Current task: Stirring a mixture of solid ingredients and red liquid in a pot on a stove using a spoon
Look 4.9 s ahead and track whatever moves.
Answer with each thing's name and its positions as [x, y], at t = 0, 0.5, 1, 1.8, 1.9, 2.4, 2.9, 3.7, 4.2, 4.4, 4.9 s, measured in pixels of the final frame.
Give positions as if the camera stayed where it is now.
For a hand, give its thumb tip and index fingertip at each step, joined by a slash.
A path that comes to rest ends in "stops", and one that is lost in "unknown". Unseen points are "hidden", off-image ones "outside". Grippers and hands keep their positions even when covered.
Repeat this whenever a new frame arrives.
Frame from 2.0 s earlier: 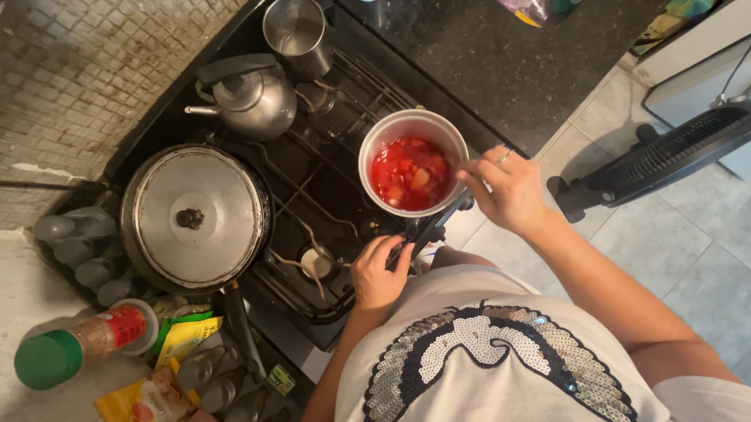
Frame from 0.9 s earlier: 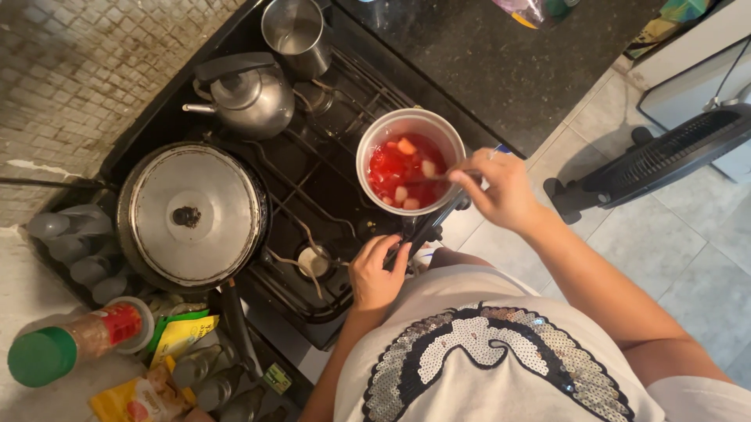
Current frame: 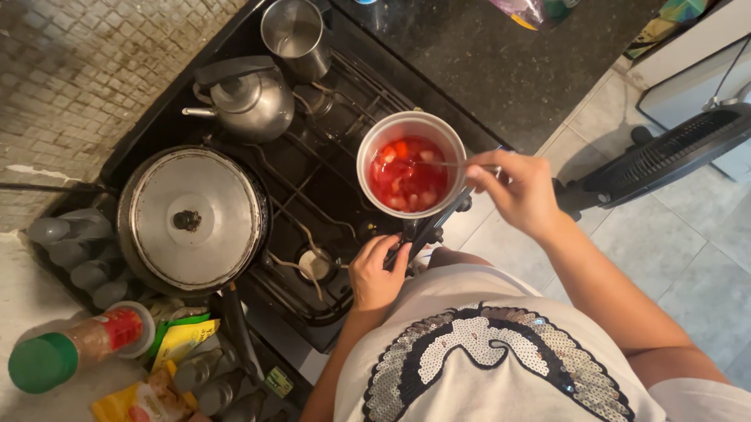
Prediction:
metal stirring utensil (table knife): [453, 165] [443, 168] [442, 152] [421, 143] [419, 138] [435, 138] [433, 139] [436, 141] [444, 145] [433, 159] [434, 143]
right hand: [466, 169]/[465, 167] [447, 171]/[449, 167] [447, 155]/[456, 150] [423, 143]/[433, 132] [426, 143]/[437, 129] [443, 144]/[459, 130] [443, 147]/[459, 136] [440, 146]/[455, 135] [457, 155]/[472, 148] [438, 163]/[452, 153] [440, 147]/[455, 139]

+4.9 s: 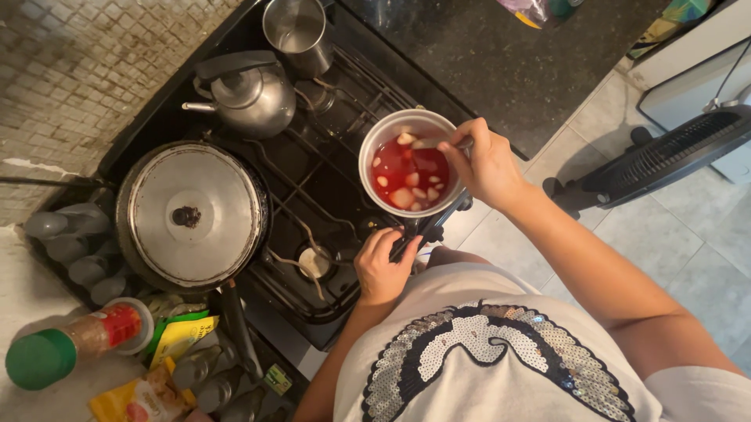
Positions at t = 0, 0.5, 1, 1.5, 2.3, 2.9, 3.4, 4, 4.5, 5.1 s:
metal stirring utensil (table knife): [438, 143] [449, 138] [432, 137] [435, 137] [449, 143] [444, 145] [428, 158] [411, 157] [411, 154] [405, 139]
right hand: [444, 147]/[459, 139] [457, 137]/[471, 130] [438, 134]/[448, 125] [438, 137]/[451, 127] [463, 152]/[480, 148] [454, 150]/[471, 141] [434, 164]/[441, 152] [410, 164]/[417, 149] [418, 159]/[423, 147] [409, 150]/[416, 134]

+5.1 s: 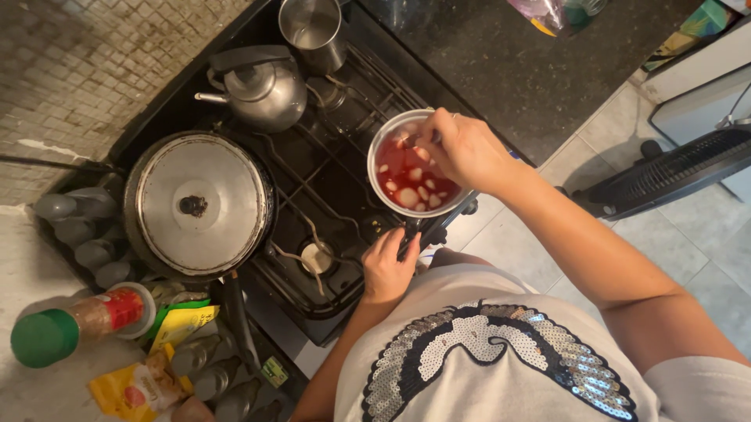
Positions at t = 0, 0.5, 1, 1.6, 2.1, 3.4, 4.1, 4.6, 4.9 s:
metal stirring utensil (table knife): [415, 140] [454, 160] [459, 154] [451, 144] [474, 136] [437, 137] [444, 150] [446, 145] [452, 138]
right hand: [419, 150]/[428, 135] [465, 165]/[483, 153] [469, 157]/[485, 151] [457, 148]/[472, 144] [484, 139]/[504, 139] [442, 141]/[453, 133] [455, 152]/[469, 144] [454, 145]/[467, 139] [456, 140]/[471, 133]

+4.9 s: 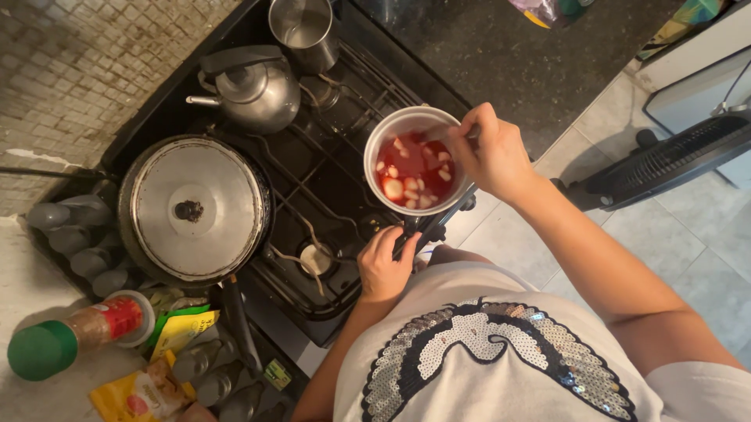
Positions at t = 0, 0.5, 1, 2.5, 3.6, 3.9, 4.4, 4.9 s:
metal stirring utensil (table knife): [447, 135] [460, 170] [442, 148] [451, 191] [459, 151] [442, 167] [432, 169] [430, 125]
right hand: [451, 137]/[466, 130] [463, 174]/[472, 166] [452, 150]/[457, 141] [455, 190]/[460, 186] [473, 153]/[477, 149] [443, 170]/[447, 166] [427, 175]/[432, 167] [425, 126]/[427, 117]

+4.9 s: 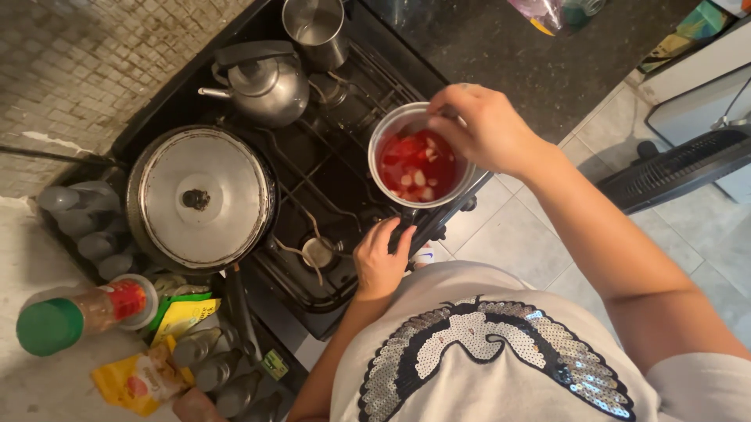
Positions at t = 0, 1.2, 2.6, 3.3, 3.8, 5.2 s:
metal stirring utensil (table knife): [433, 120] [436, 116] [439, 157] [438, 193] [438, 169] [457, 147]
right hand: [429, 121]/[431, 112] [422, 111]/[450, 101] [446, 156]/[453, 151] [442, 197]/[443, 192] [435, 172]/[434, 166] [459, 151]/[462, 145]

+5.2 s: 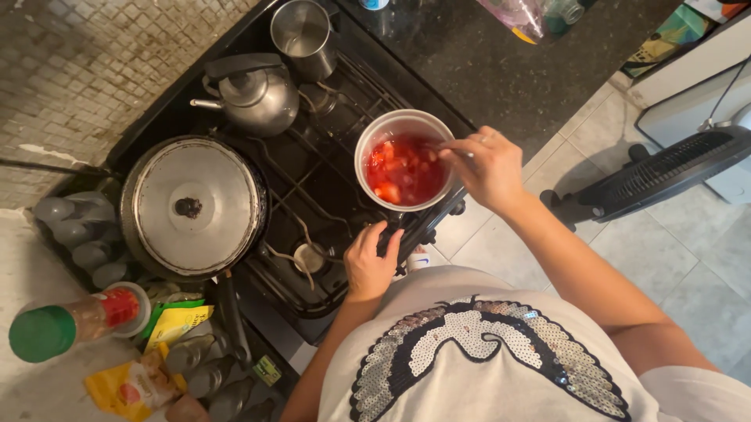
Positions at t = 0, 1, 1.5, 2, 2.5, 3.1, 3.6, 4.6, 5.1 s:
metal stirring utensil (table knife): [440, 151] [442, 166] [435, 170] [419, 190] [429, 158] [417, 166] [417, 167] [424, 145] [443, 163]
right hand: [443, 155]/[445, 149] [441, 170]/[449, 167] [440, 174]/[445, 169] [418, 194]/[424, 187] [441, 150]/[442, 148] [433, 151]/[429, 158] [432, 155]/[430, 158] [426, 150]/[428, 144] [439, 165]/[447, 158]

